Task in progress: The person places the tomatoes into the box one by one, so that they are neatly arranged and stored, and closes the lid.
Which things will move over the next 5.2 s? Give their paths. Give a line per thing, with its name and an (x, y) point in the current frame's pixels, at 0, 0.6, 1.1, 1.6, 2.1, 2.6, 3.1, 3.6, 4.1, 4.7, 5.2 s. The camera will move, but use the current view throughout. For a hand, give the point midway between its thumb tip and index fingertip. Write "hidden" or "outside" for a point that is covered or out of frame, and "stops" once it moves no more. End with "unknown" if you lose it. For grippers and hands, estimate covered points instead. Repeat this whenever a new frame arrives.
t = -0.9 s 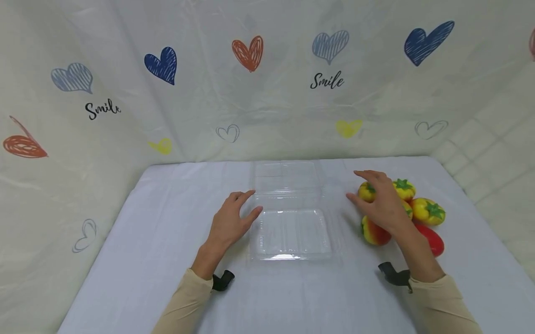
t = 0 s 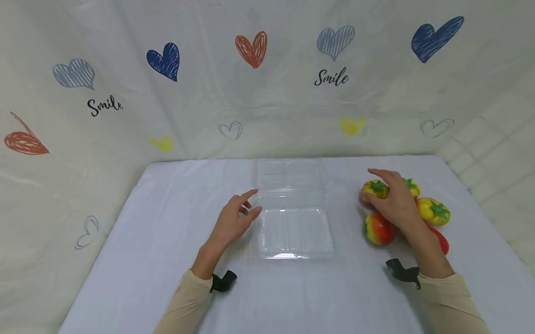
small red-yellow tomato: (374, 193) (374, 193) (376, 192) (375, 189) (375, 185) (372, 180) (357, 185) (343, 187) (335, 188) (330, 188) (322, 194)
right hand: (373, 182) (375, 186) (378, 193) (378, 188) (375, 182) (372, 177) (360, 180) (350, 187) (340, 187) (335, 186) (327, 193)

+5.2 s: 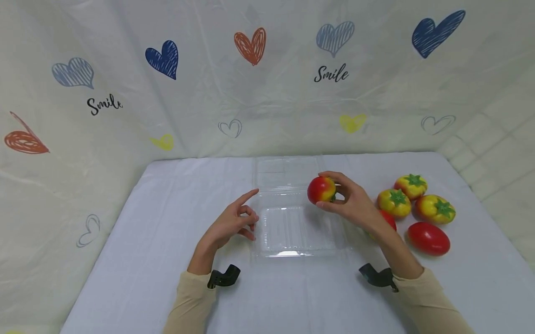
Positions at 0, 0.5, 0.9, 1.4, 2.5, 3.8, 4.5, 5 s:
small red-yellow tomato: (322, 191) (315, 191) (309, 194) (304, 200) (294, 205) (283, 208) (279, 210) (274, 210)
right hand: (326, 190) (321, 189) (316, 194) (309, 199) (300, 206) (291, 208) (288, 210) (283, 211)

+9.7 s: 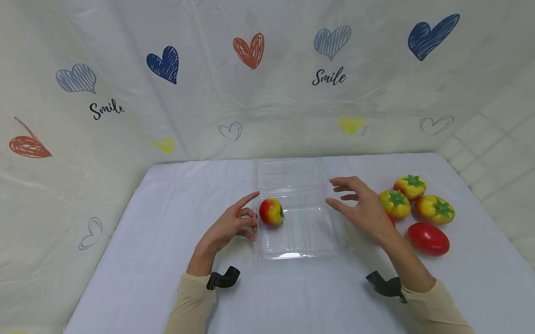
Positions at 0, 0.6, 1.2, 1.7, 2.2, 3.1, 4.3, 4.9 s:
larger red-yellow tomato: (390, 222) (390, 222) (390, 222) (390, 222) (390, 222) (390, 222) (370, 227) (366, 225)
right hand: (336, 191) (348, 192) (358, 195) (367, 197) (373, 198) (385, 203) (378, 221) (373, 225)

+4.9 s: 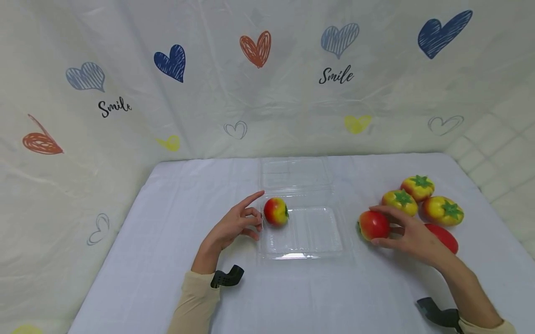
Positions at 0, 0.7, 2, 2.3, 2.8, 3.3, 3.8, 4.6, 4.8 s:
larger red-yellow tomato: (374, 225) (378, 216) (373, 210) (371, 208) (363, 207) (363, 203) (359, 200) (355, 199) (353, 199)
right hand: (379, 225) (382, 214) (378, 207) (380, 204) (369, 203) (369, 201) (364, 199) (362, 197) (360, 198)

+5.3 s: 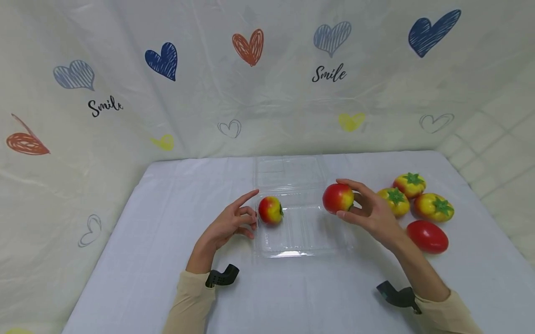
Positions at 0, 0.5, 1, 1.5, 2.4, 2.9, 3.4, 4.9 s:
larger red-yellow tomato: (339, 199) (332, 201) (326, 202) (318, 209) (306, 212) (300, 216) (294, 220) (285, 229)
right hand: (346, 198) (339, 199) (333, 201) (323, 208) (315, 212) (308, 215) (303, 219) (293, 229)

